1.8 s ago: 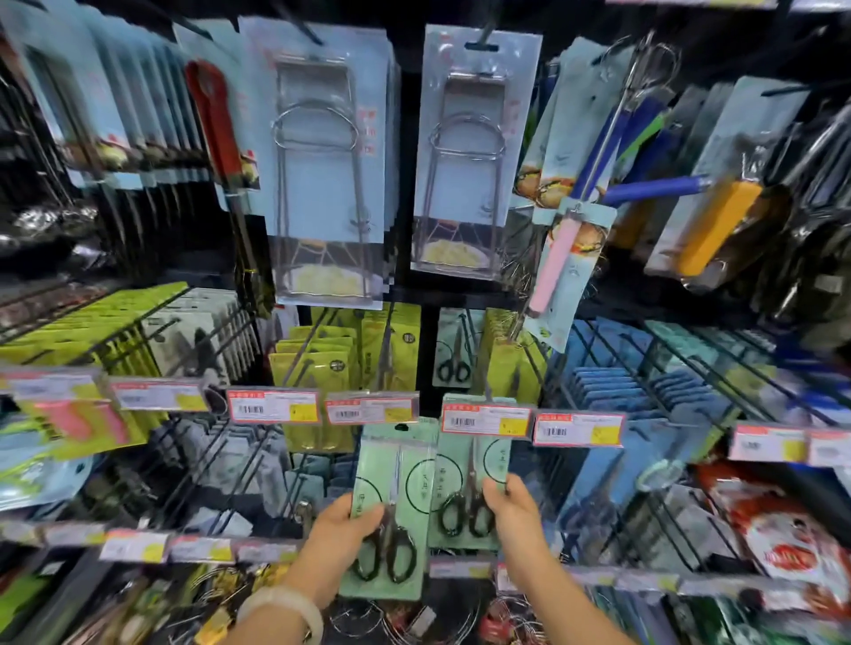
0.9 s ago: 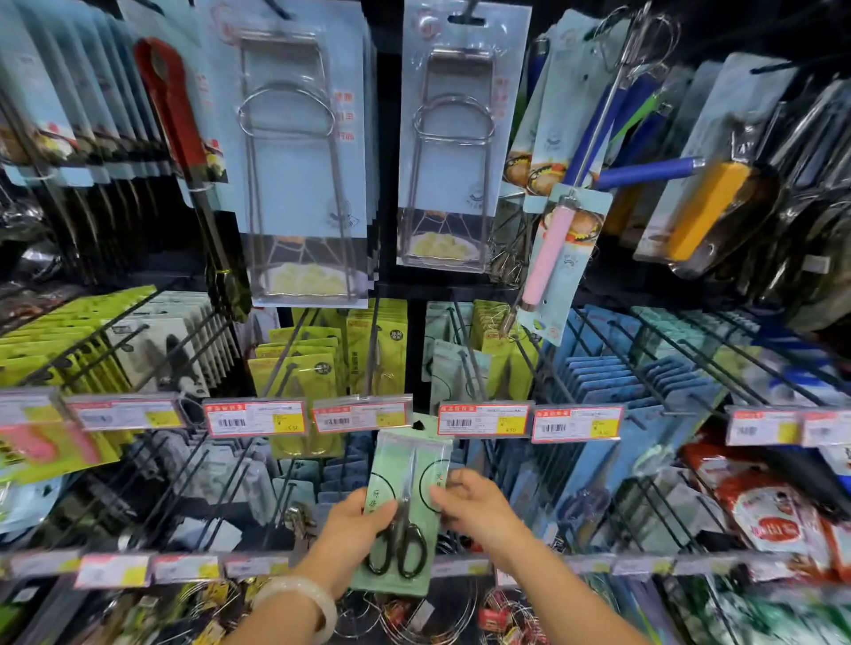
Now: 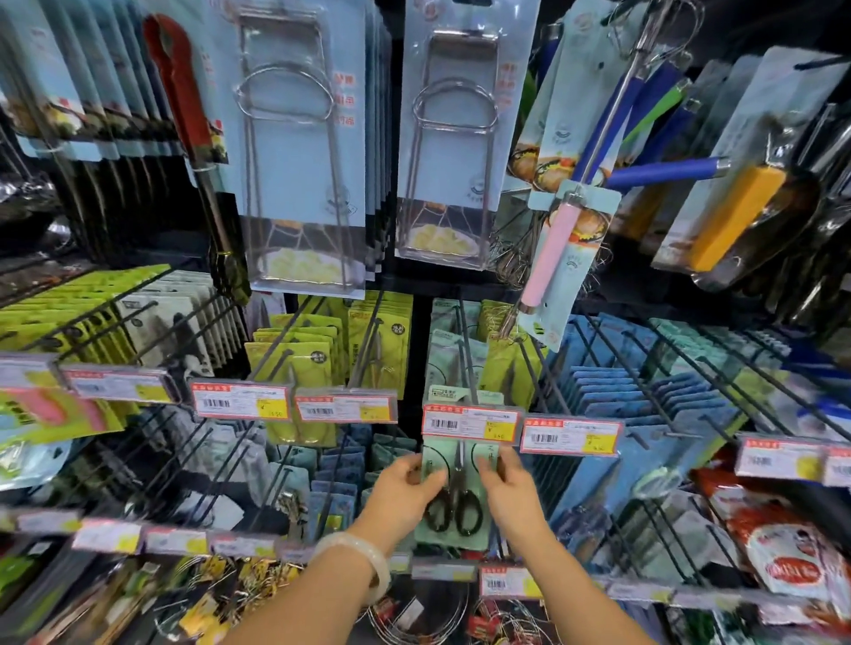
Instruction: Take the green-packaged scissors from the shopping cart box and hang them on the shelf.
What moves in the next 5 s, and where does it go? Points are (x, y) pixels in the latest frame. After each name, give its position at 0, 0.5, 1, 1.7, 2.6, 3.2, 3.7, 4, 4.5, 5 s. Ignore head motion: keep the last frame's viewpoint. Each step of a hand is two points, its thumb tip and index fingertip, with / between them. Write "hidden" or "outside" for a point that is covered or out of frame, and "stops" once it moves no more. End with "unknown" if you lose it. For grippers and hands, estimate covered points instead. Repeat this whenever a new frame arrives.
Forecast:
green-packaged black scissors: (459, 472) (464, 391) stops
left hand: (444, 472)/(432, 458) (226, 544)/(197, 490) outside unknown
right hand: (475, 456)/(482, 444) (273, 536)/(290, 497) outside outside outside outside outside outside outside outside

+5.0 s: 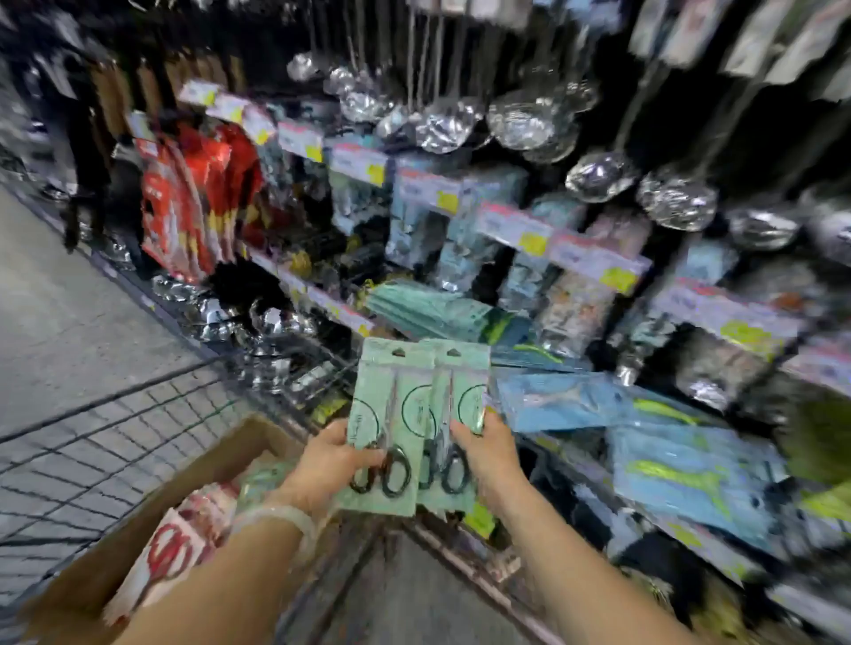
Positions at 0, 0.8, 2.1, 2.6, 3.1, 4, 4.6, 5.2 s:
green-packaged black scissors: (388, 426) outside outside outside outside outside stops
left hand: (389, 461)/(380, 434) outside outside outside outside outside outside outside
right hand: (453, 418)/(468, 405) outside outside outside outside outside outside outside/(382, 591)

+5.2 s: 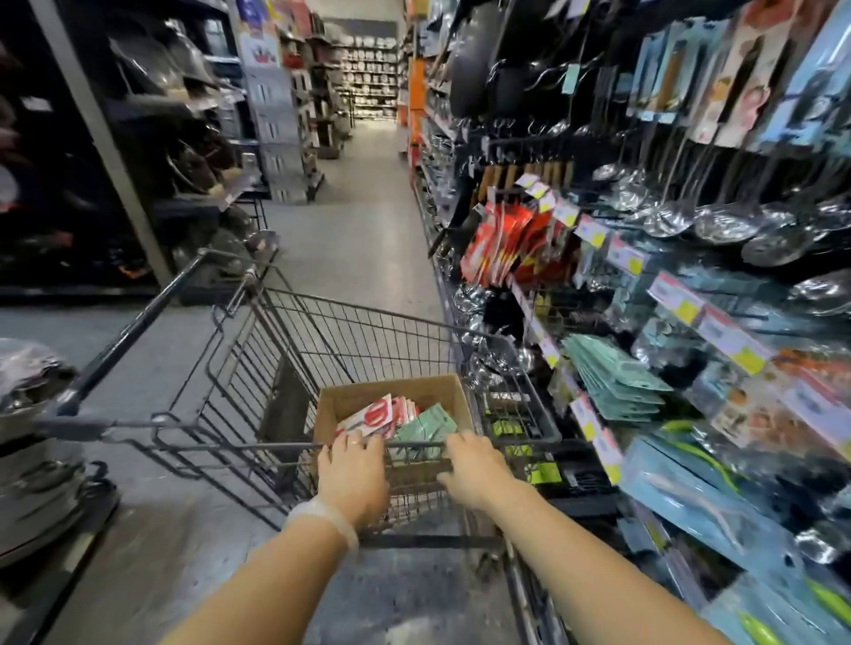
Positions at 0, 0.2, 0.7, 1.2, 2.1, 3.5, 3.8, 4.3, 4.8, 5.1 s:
green-packaged black scissors: hidden hidden (419, 410) (425, 432) (393, 398) outside hidden hidden hidden hidden
green-packaged black scissors: hidden hidden hidden hidden (421, 418) outside hidden hidden hidden hidden
left hand: (386, 474)/(378, 428) (384, 413)/(373, 384) (394, 409)/(389, 400) (412, 434)/(414, 431) (382, 407)/(382, 402) outside unknown
right hand: (437, 471)/(445, 440) (432, 413)/(435, 388) (431, 416)/(441, 406) (424, 448)/(445, 451) (408, 429)/(427, 445) outside unknown

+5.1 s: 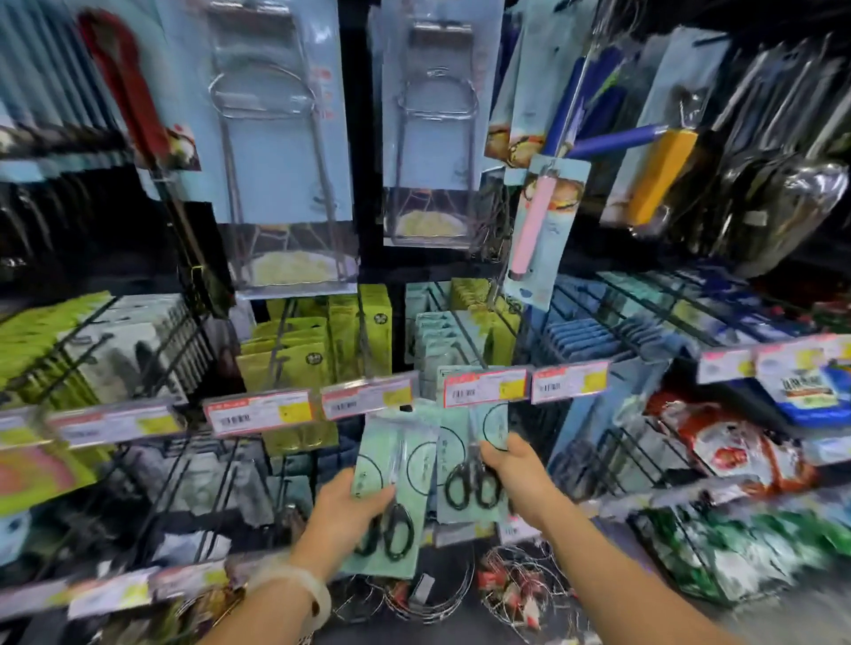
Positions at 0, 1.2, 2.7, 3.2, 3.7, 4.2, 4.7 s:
green-packaged black scissors: (394, 492) (473, 443) hidden hidden hidden hidden hidden
green-packaged black scissors: (472, 446) (455, 354) hidden hidden hidden hidden hidden
left hand: (394, 488)/(390, 481) (461, 445)/(462, 447) unknown
right hand: (473, 438)/(478, 447) (487, 428)/(483, 422) unknown

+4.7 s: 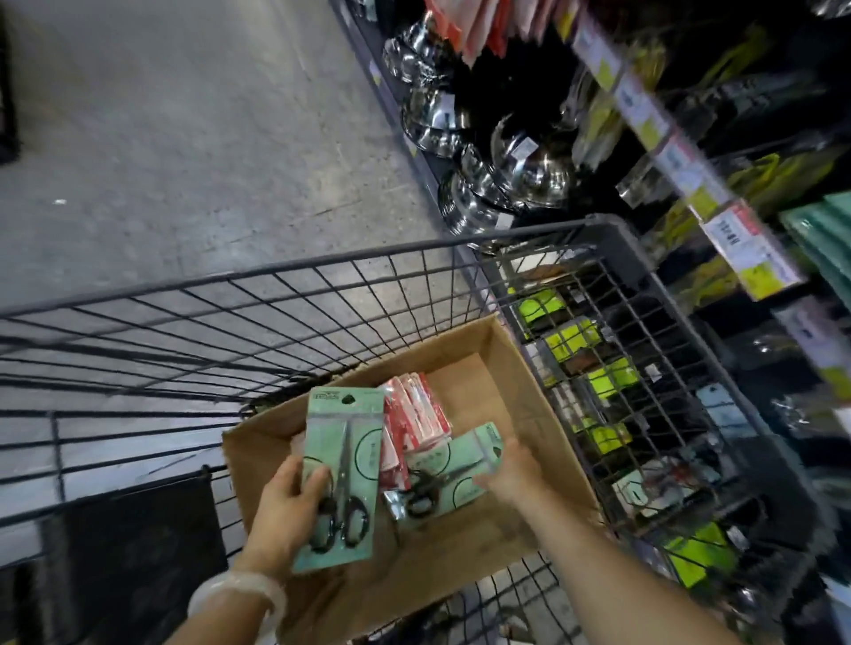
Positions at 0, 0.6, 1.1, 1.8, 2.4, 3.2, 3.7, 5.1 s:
green-packaged black scissors: (340, 476) (367, 470) (521, 459) hidden hidden hidden hidden hidden
green-packaged black scissors: (448, 475) (480, 478) (591, 491) hidden hidden hidden hidden hidden
left hand: (330, 464)/(335, 463) (353, 453)/(361, 452) (586, 516)/(555, 458) unknown
right hand: (472, 479)/(503, 442) (507, 473)/(506, 447) (639, 434)/(690, 364) unknown

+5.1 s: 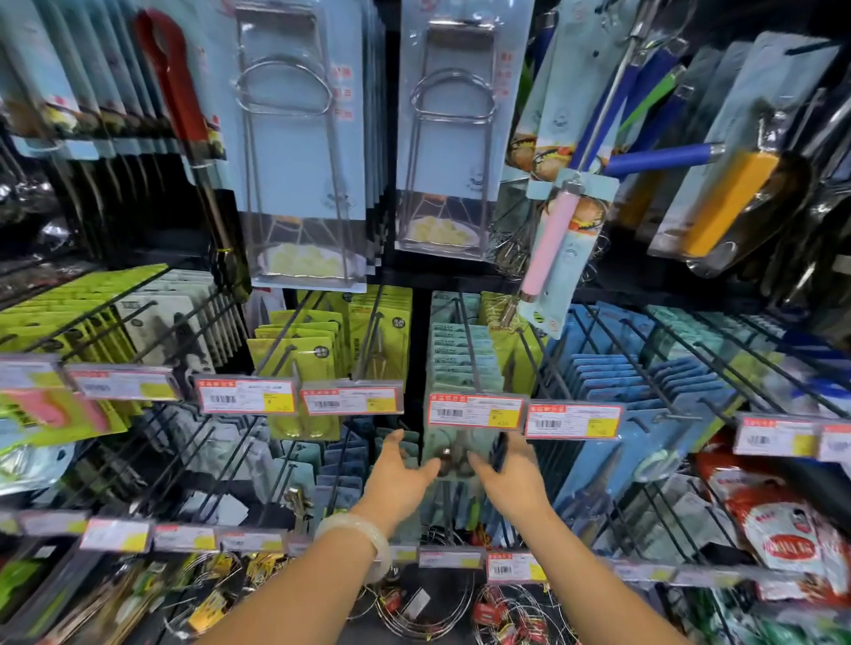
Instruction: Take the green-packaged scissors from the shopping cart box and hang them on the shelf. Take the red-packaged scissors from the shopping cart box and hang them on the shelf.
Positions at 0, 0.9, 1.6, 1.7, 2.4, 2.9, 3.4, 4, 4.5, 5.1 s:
left hand: (438, 455)/(404, 429) outside unknown
right hand: (471, 453)/(493, 441) outside outside outside outside outside outside outside outside outside

